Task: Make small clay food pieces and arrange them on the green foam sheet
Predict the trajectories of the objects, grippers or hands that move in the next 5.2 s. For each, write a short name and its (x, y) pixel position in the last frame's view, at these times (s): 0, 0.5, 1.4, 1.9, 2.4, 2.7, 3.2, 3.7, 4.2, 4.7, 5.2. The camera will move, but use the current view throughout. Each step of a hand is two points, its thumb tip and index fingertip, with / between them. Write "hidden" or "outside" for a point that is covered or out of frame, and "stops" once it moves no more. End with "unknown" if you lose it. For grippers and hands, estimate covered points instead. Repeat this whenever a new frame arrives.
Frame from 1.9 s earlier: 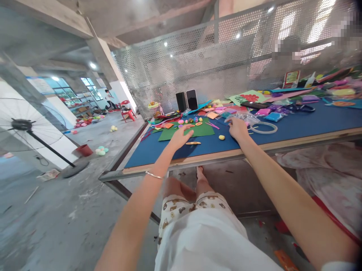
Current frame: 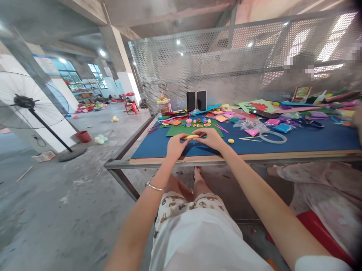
yellow clay roll: (191, 137) (193, 135) (194, 136) (193, 139) (195, 145) stops
thin blue sculpting tool: hidden hidden hidden hidden hidden hidden (209, 128) (210, 129) (209, 129) (198, 138) (197, 141)
left hand: (191, 140)/(190, 137) (194, 138)/(193, 134) (194, 139)/(194, 136) (195, 142)/(195, 136) (188, 143)/(196, 140) (193, 144)/(199, 143) (195, 146)/(200, 143) (187, 140)/(192, 137) (187, 141)/(192, 137) (186, 146)/(193, 136) (189, 143)/(194, 141)
right hand: (194, 139)/(192, 136) (196, 136)/(195, 134) (198, 135)/(196, 134) (197, 136)/(196, 137) (199, 139)/(196, 139) (202, 138)/(200, 136) (212, 130)/(209, 128) (214, 127)/(214, 129) (211, 122)/(213, 131) (204, 140)/(206, 141) (206, 142)/(204, 142)

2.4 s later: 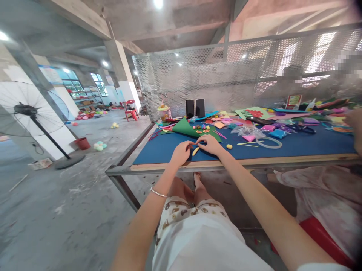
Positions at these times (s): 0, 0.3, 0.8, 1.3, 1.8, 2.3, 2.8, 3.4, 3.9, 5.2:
thin blue sculpting tool: hidden hidden (209, 134) (210, 135) (208, 136) (198, 143) (197, 147) stops
right hand: (199, 145)/(196, 145) (202, 143)/(200, 142) (211, 136)/(208, 135) (213, 133)/(213, 135) (210, 129)/(213, 137) (203, 145)/(206, 147) (206, 148)/(204, 148) (209, 150)/(204, 147) (209, 157)/(204, 150) (205, 154)/(203, 145)

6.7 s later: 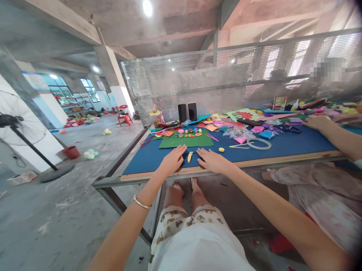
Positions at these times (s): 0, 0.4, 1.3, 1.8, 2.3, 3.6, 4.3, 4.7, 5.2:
left hand: (181, 157)/(187, 148) (169, 153)/(173, 140) (156, 138)/(156, 152) (161, 137)/(162, 153) (167, 137)/(167, 153) (193, 153)/(194, 149) (189, 149)/(190, 148) (191, 152)/(190, 152) (190, 149)/(191, 150)
right hand: (198, 159)/(195, 152) (199, 154)/(193, 150) (199, 153)/(194, 152) (199, 153)/(195, 153) (200, 153)/(199, 154) (198, 152)/(199, 152) (200, 150)/(201, 151) (199, 151)/(200, 152) (199, 152)/(199, 152)

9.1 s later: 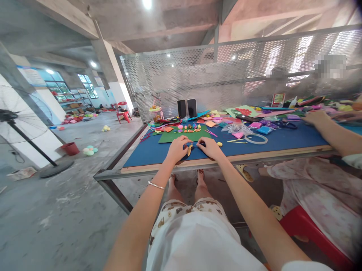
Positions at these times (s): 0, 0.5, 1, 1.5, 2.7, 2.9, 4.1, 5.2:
right hand: (197, 144)/(198, 145) (197, 143)/(198, 145) (198, 141)/(198, 146) (196, 143)/(198, 148) (195, 144)/(197, 147) (201, 137)/(202, 140) (194, 149)/(188, 148) (193, 152)/(188, 149)

